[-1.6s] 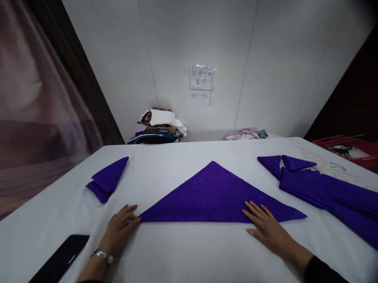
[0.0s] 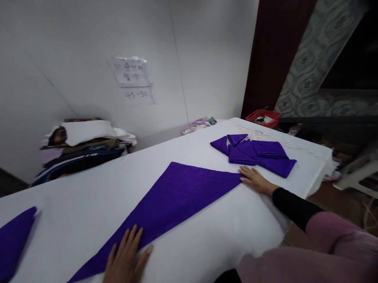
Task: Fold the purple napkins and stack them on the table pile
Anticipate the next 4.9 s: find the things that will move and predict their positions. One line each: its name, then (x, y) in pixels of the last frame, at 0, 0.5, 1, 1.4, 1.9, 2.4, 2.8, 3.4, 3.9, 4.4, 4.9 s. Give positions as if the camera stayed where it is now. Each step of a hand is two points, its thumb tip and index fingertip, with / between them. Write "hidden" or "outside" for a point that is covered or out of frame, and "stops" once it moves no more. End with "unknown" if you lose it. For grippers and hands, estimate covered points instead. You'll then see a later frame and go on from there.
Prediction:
left hand: (145, 251)/(141, 231) (132, 249)/(141, 235) (156, 228)/(152, 214) (167, 211)/(160, 199) (167, 212)/(160, 199) (167, 213)/(160, 200) (166, 215)/(159, 201) (167, 213)/(160, 200) (166, 210)/(158, 199) (160, 214)/(164, 205) (160, 212)/(162, 204)
right hand: (240, 179)/(237, 171) (240, 179)/(240, 178) (225, 186)/(220, 177) (180, 210)/(172, 193) (170, 179)/(171, 168) (166, 170)/(167, 163) (166, 196)/(160, 186) (179, 202)/(174, 189) (214, 176)/(213, 166) (221, 193)/(218, 179) (248, 176)/(244, 171)

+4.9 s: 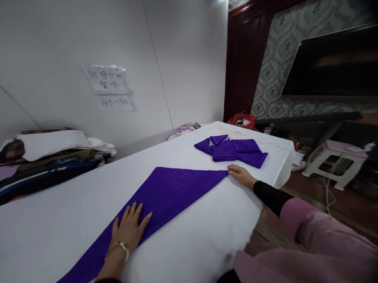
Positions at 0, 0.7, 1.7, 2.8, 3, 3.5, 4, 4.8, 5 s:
purple cloth napkin: (158, 203) (162, 204) (162, 203) (165, 208) stops
left hand: (143, 220)/(147, 211) (145, 236)/(139, 228) (135, 239)/(137, 234) (145, 239)/(142, 226) (144, 239)/(141, 225) (146, 239)/(142, 225) (149, 239)/(143, 226) (135, 242)/(124, 234) (116, 248)/(100, 245)
right hand: (229, 171)/(226, 167) (226, 173)/(227, 175) (229, 174)/(230, 176) (211, 235)/(197, 209) (217, 217)/(206, 198) (202, 228)/(191, 204) (209, 202)/(203, 188) (193, 223)/(182, 206) (193, 224)/(182, 206)

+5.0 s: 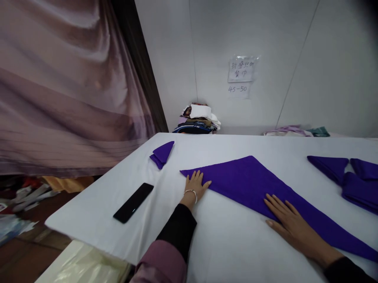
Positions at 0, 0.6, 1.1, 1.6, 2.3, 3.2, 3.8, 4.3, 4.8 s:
purple cloth napkin: (260, 189) (257, 188) (256, 186) (255, 186) (255, 186) (255, 185) (254, 185) (254, 184) (254, 181)
left hand: (211, 181)/(203, 173) (182, 168)/(180, 167) (180, 173)/(182, 171) stops

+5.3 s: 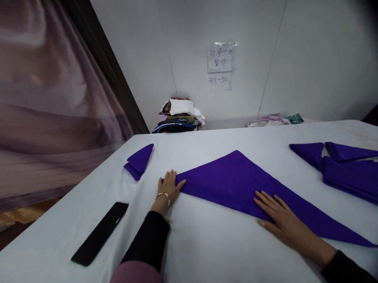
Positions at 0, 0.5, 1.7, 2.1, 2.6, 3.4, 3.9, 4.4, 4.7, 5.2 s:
purple cloth napkin: (244, 187) (244, 187) (244, 187) (238, 184) (233, 184) stops
right hand: (260, 222)/(252, 199) (260, 220)/(253, 194) outside/(367, 212) (353, 229)/(348, 226) (292, 215)/(285, 198) (230, 169)/(229, 158) (229, 153)/(231, 146) (213, 181)/(208, 166) (219, 160)/(219, 152) (233, 180)/(229, 166)

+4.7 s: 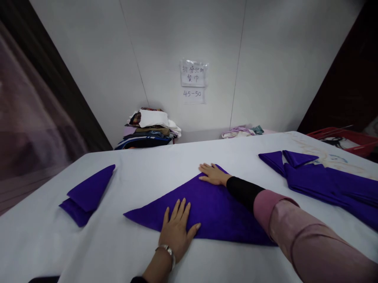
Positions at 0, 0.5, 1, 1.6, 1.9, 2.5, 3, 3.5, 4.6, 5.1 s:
purple cloth napkin: (216, 211) (216, 211) (216, 211) (216, 211) (216, 211) (216, 211) (224, 209) (226, 213) (203, 222) (198, 209)
right hand: (200, 179)/(199, 169) (216, 203)/(210, 185) (240, 219)/(230, 195) (284, 225)/(276, 200) (245, 276)/(233, 227) (345, 265)/(327, 231) (333, 243)/(321, 232) (324, 241)/(331, 247) (169, 214)/(166, 214) (140, 226)/(136, 223)

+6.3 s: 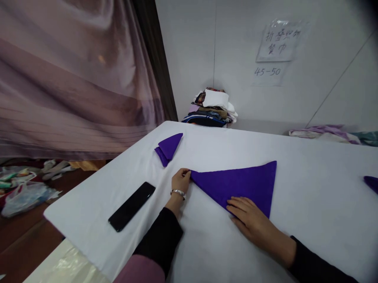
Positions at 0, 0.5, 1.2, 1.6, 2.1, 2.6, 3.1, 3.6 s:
purple cloth napkin: (244, 187) (239, 188) (236, 189) (236, 189) (236, 189) (250, 193) (267, 199) (280, 207)
left hand: (190, 172)/(190, 172) (189, 171)/(190, 170) (222, 190)/(221, 176) (225, 197)/(221, 180) (225, 197)/(221, 180) (225, 197)/(221, 179) (243, 223)/(246, 203) (254, 226)/(258, 228)
right hand: (234, 218)/(225, 209) (232, 217)/(225, 208) (248, 195)/(245, 181) (254, 178)/(255, 167) (270, 157)/(271, 153) unknown

